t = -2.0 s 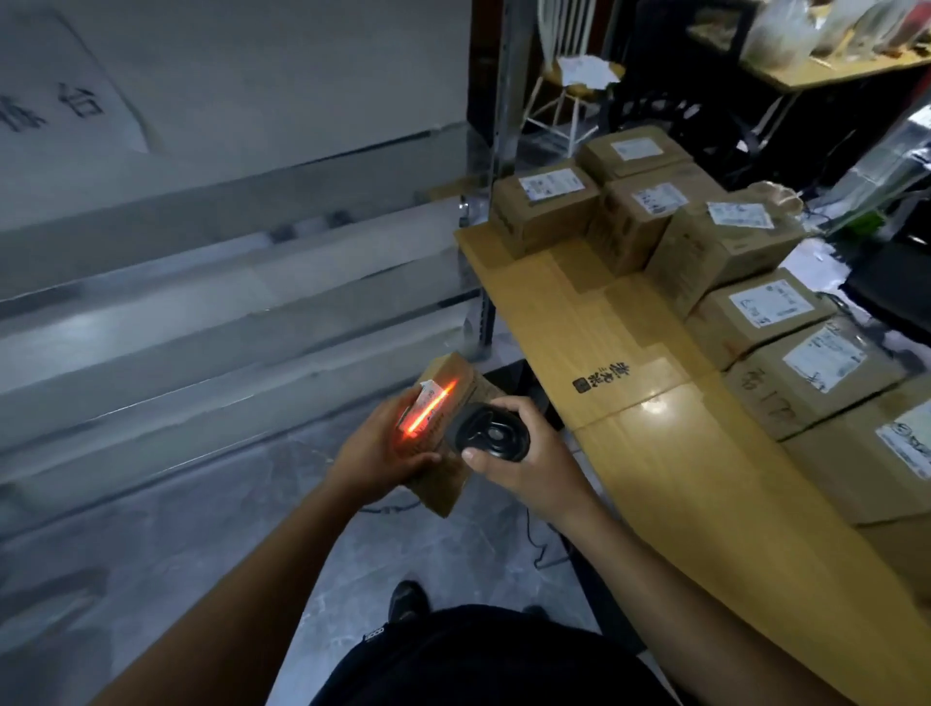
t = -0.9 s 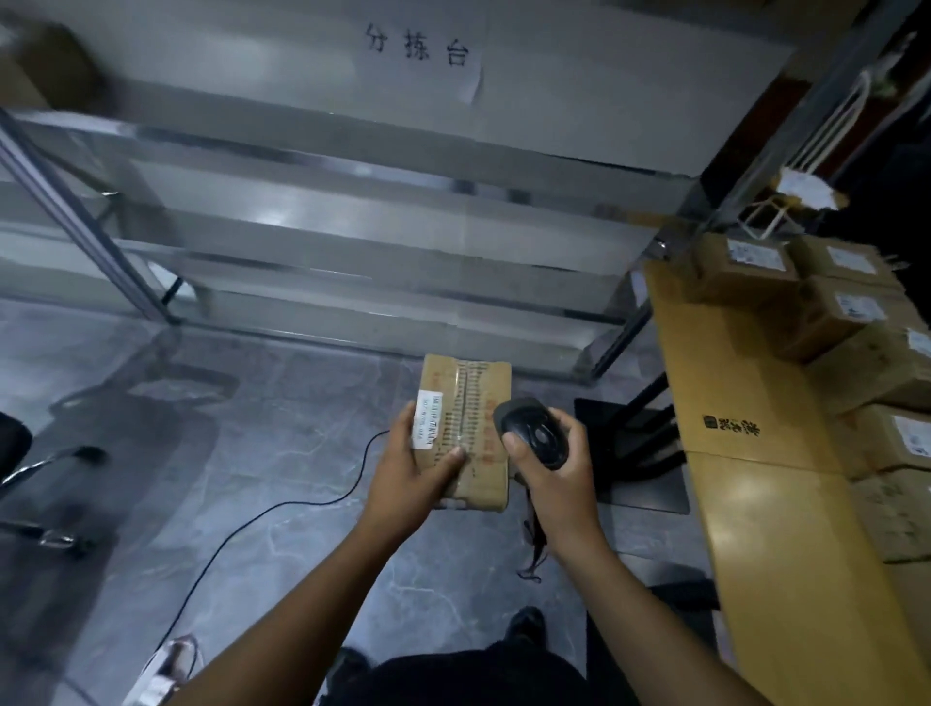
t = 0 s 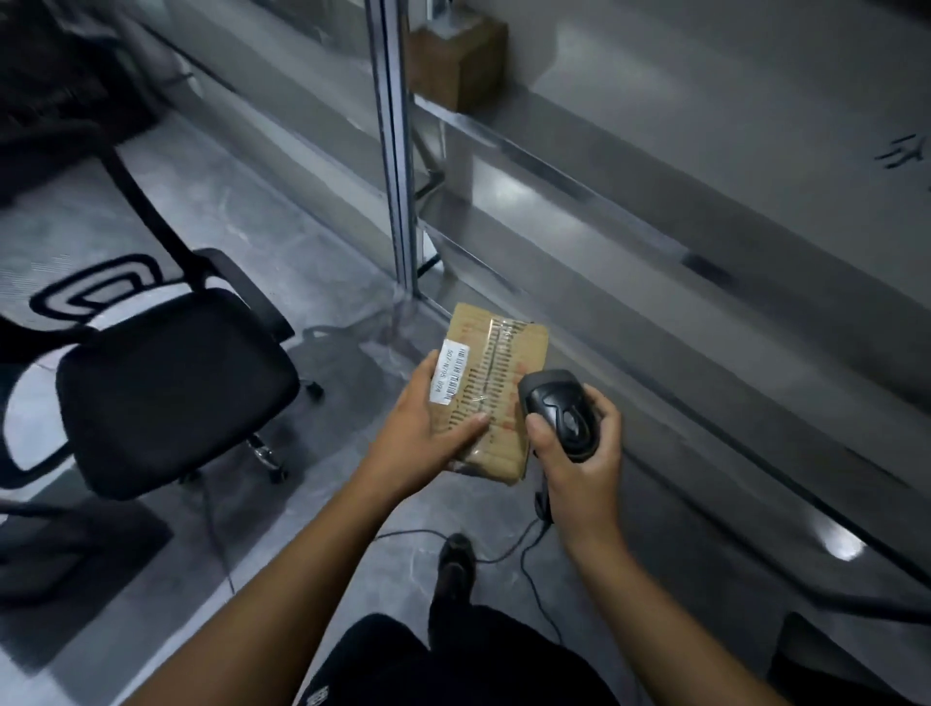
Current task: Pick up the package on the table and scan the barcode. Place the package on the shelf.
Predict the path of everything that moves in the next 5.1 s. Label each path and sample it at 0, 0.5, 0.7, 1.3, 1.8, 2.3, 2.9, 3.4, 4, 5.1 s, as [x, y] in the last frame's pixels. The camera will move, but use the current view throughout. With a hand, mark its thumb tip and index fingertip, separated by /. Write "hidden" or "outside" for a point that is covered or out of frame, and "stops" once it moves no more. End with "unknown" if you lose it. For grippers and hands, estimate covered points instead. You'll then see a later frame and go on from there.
black handheld barcode scanner: [560, 415] [524, 193] [521, 144] [550, 114] [557, 108] [556, 102] [561, 113] [694, 293] [779, 692] outside
small flat taped cardboard box with small label: [487, 392] [481, 222] [492, 181] [512, 143] [509, 137] [510, 110] [508, 110] [508, 110] hidden hidden
left hand: [490, 418]/[448, 348] [465, 205]/[435, 156] [467, 154]/[444, 107] [507, 105]/[490, 81] [526, 106]/[524, 91] [528, 87]/[523, 63] [535, 91]/[540, 83] [642, 220]/[671, 228] [738, 552]/[783, 549] outside
right hand: [534, 422]/[575, 389] [496, 189]/[541, 176] [492, 142]/[536, 129] [534, 109]/[565, 105] [546, 99]/[570, 104] [544, 91]/[567, 101] [550, 101]/[577, 113] [691, 263]/[724, 301] [792, 663]/outside outside

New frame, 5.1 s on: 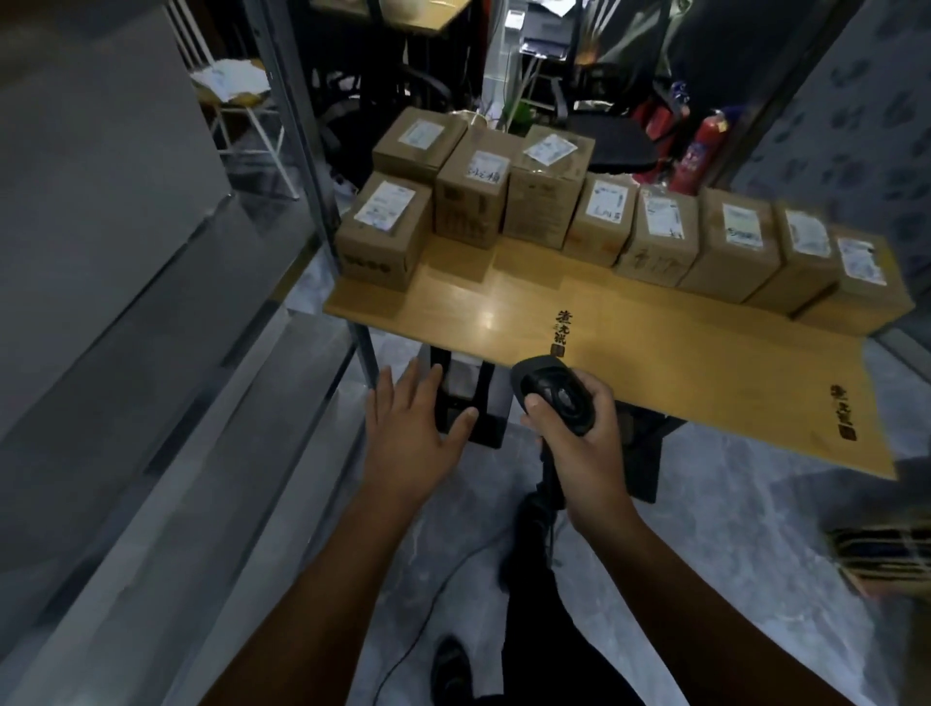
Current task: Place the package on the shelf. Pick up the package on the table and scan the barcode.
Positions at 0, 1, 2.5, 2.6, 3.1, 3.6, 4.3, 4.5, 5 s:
black handheld barcode scanner: [553, 397] [491, 240] [482, 287] [488, 287] [528, 334] [510, 450] outside outside hidden
cardboard box with white label and red logo: [384, 229] [396, 202] [419, 280] [421, 278] [451, 319] [425, 479] outside hidden hidden
left hand: [472, 410]/[434, 363] [432, 237]/[398, 215] [440, 315]/[395, 298] [446, 311]/[393, 298] [480, 354]/[407, 350] [459, 489]/[373, 514] outside outside unknown
right hand: [530, 397]/[563, 369] [479, 234]/[494, 233] [468, 284]/[487, 277] [474, 283]/[490, 275] [520, 337]/[517, 328] [505, 472]/[490, 445] outside outside unknown

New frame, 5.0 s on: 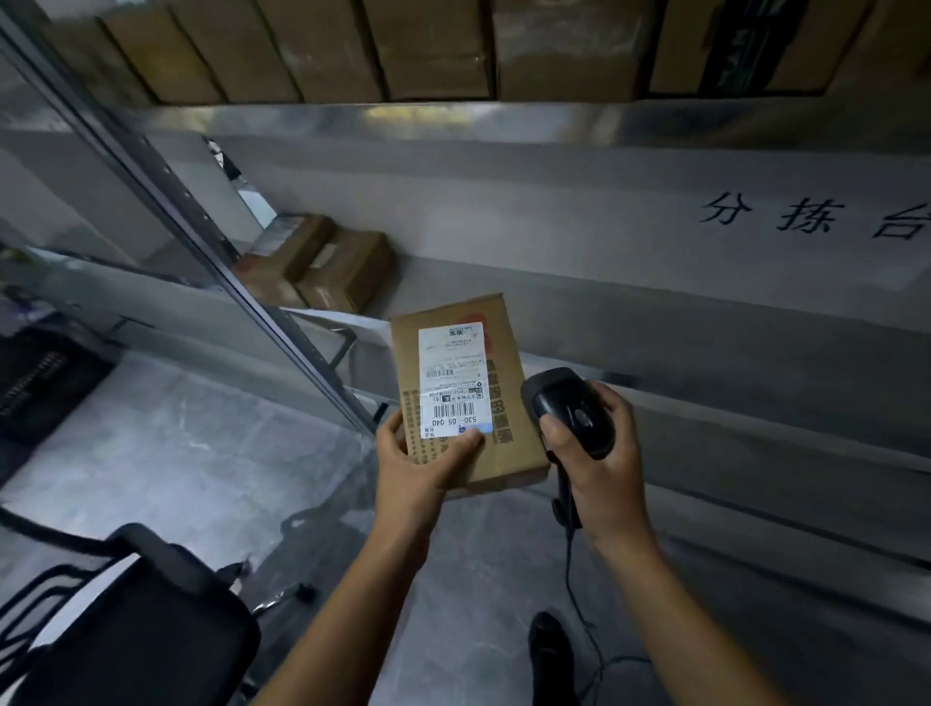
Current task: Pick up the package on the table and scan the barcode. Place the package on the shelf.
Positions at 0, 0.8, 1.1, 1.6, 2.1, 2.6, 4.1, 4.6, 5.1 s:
black handheld barcode scanner: [569, 413] [474, 310] [447, 299] [442, 281] [462, 325] [657, 615] hidden hidden hidden
cardboard box with white label and red logo: [465, 393] [384, 263] [360, 247] [340, 227] [332, 228] [349, 283] hidden hidden hidden
left hand: [480, 437]/[417, 404] [414, 302]/[388, 293] [396, 296]/[372, 280] [395, 275]/[390, 260] [394, 277]/[385, 257] [556, 541]/[587, 470] unknown
right hand: [544, 425]/[578, 384] [455, 313]/[484, 294] [430, 300]/[459, 285] [426, 279]/[454, 267] [449, 321]/[476, 313] [624, 587]/[704, 606] unknown

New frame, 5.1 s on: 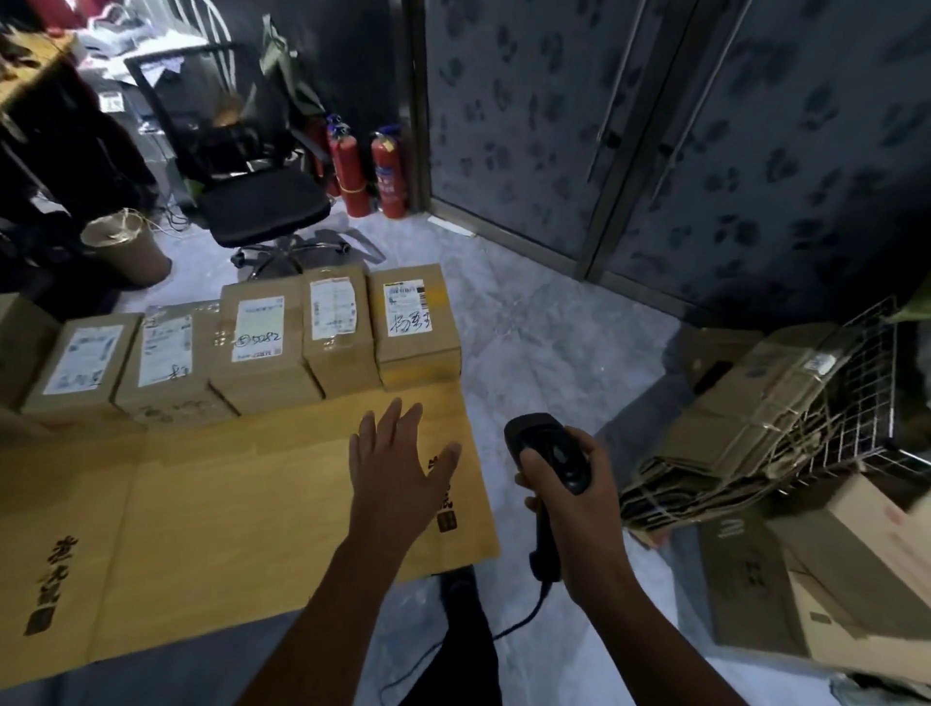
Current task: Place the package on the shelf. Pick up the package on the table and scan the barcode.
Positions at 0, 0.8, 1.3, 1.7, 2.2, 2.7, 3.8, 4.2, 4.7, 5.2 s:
black handheld barcode scanner: [548, 454] [525, 352] [531, 338] [508, 341] [510, 357] [523, 362] [564, 615] outside hidden hidden
cardboard box with yellow tape and scribbled label: [413, 323] [411, 312] [435, 343] [437, 362] [438, 366] [443, 379] outside outside hidden hidden
left hand: [456, 443]/[419, 408] [455, 345]/[426, 330] [489, 367]/[455, 359] [460, 393]/[426, 376] [461, 403]/[404, 381] [474, 421]/[405, 406] outside outside unknown
right hand: [527, 455]/[557, 430] [510, 354]/[531, 338] [520, 342]/[528, 328] [497, 343]/[504, 330] [495, 354]/[511, 344] [504, 360]/[514, 351] [566, 654]/[527, 582] outside unknown

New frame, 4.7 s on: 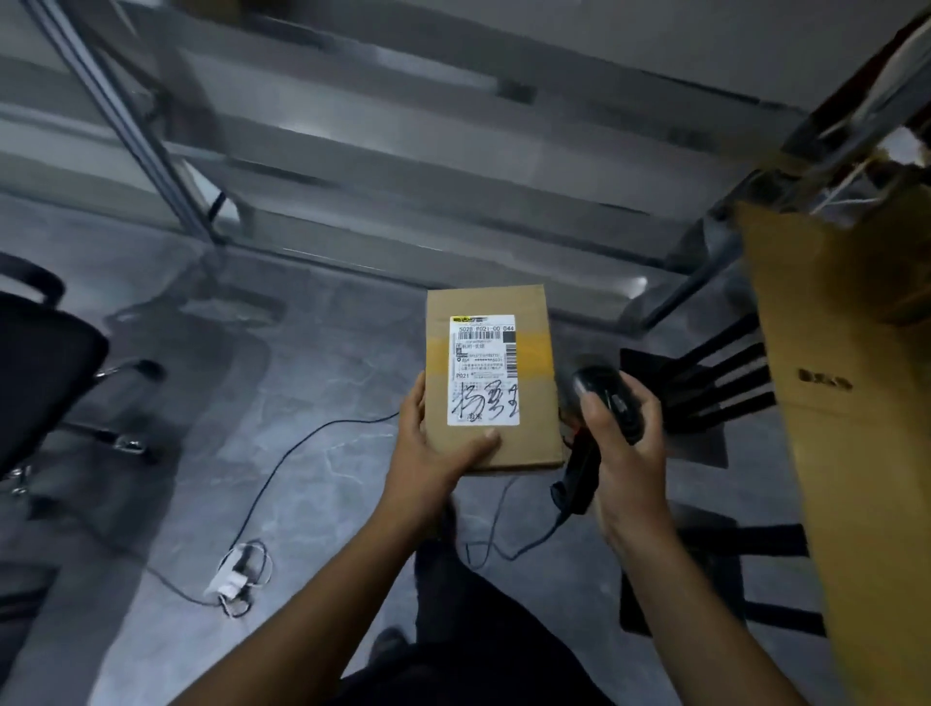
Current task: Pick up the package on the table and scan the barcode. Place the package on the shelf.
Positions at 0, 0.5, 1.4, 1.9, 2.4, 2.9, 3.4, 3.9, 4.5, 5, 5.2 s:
black handheld barcode scanner: [605, 406] [445, 175] outside outside outside outside outside [469, 119] [592, 354] [842, 523] [902, 596]
cardboard box with yellow tape and scribbled label: [492, 378] [355, 165] outside outside outside outside outside hidden hidden hidden hidden
left hand: [498, 440]/[434, 375] [375, 228]/[293, 190] outside outside outside outside outside [434, 80]/[473, 88] [577, 274]/[624, 271] [791, 454]/[830, 442] [857, 497]/[877, 491]
right hand: [576, 391]/[611, 373] [427, 166]/[451, 164] outside outside outside outside outside [462, 97]/[496, 125] [593, 331]/[620, 371] [848, 488]/[873, 561] [914, 559]/outside

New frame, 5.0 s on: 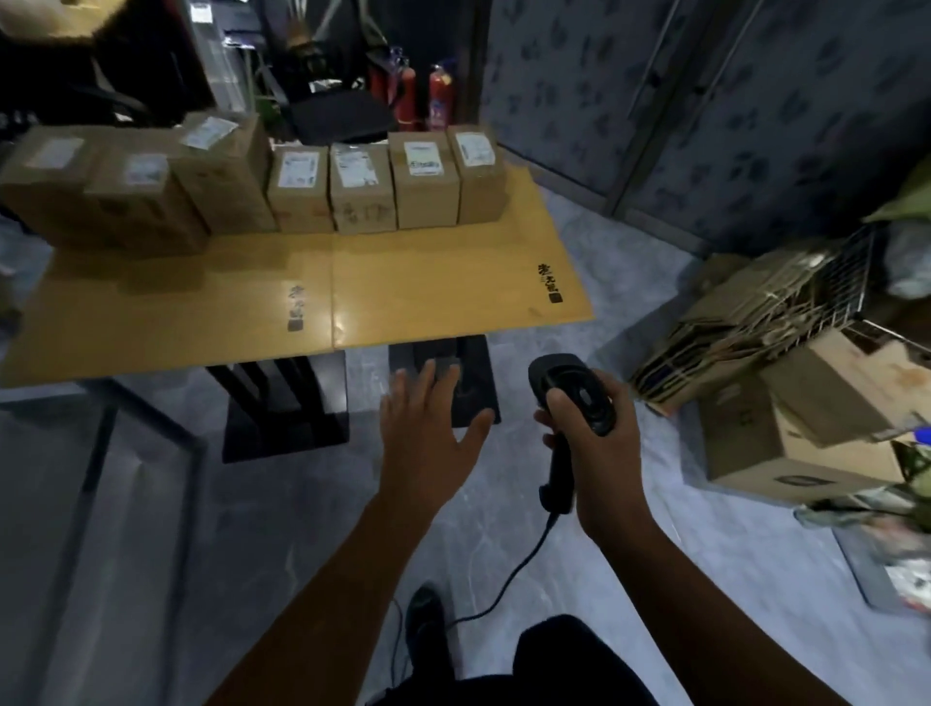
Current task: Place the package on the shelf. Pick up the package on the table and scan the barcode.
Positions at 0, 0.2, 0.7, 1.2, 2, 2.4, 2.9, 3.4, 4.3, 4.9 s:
black handheld barcode scanner: [570, 396] [589, 351] [605, 238] [599, 197] [566, 163] [581, 173] [582, 198] [584, 204] [638, 197] [659, 263]
narrow taped cardboard box with white label: [477, 170] [477, 170] [477, 170] [477, 170] [474, 162] [505, 191] [513, 225] [520, 229] [529, 214] [588, 306]
left hand: [488, 407]/[450, 363] [509, 359]/[471, 326] [552, 252]/[516, 237] [545, 196]/[510, 194] [512, 164]/[485, 152] [552, 186]/[522, 183] [556, 226]/[505, 200] [555, 227]/[510, 220] [584, 219]/[534, 197] [662, 303]/[608, 289]
right hand: [551, 396]/[582, 372] [569, 345]/[600, 333] [599, 228]/[607, 229] [588, 193]/[601, 191] [557, 155]/[567, 162] [578, 162]/[578, 173] [577, 194]/[578, 193] [575, 200]/[583, 197] [633, 194]/[625, 192] [662, 266]/[640, 249]

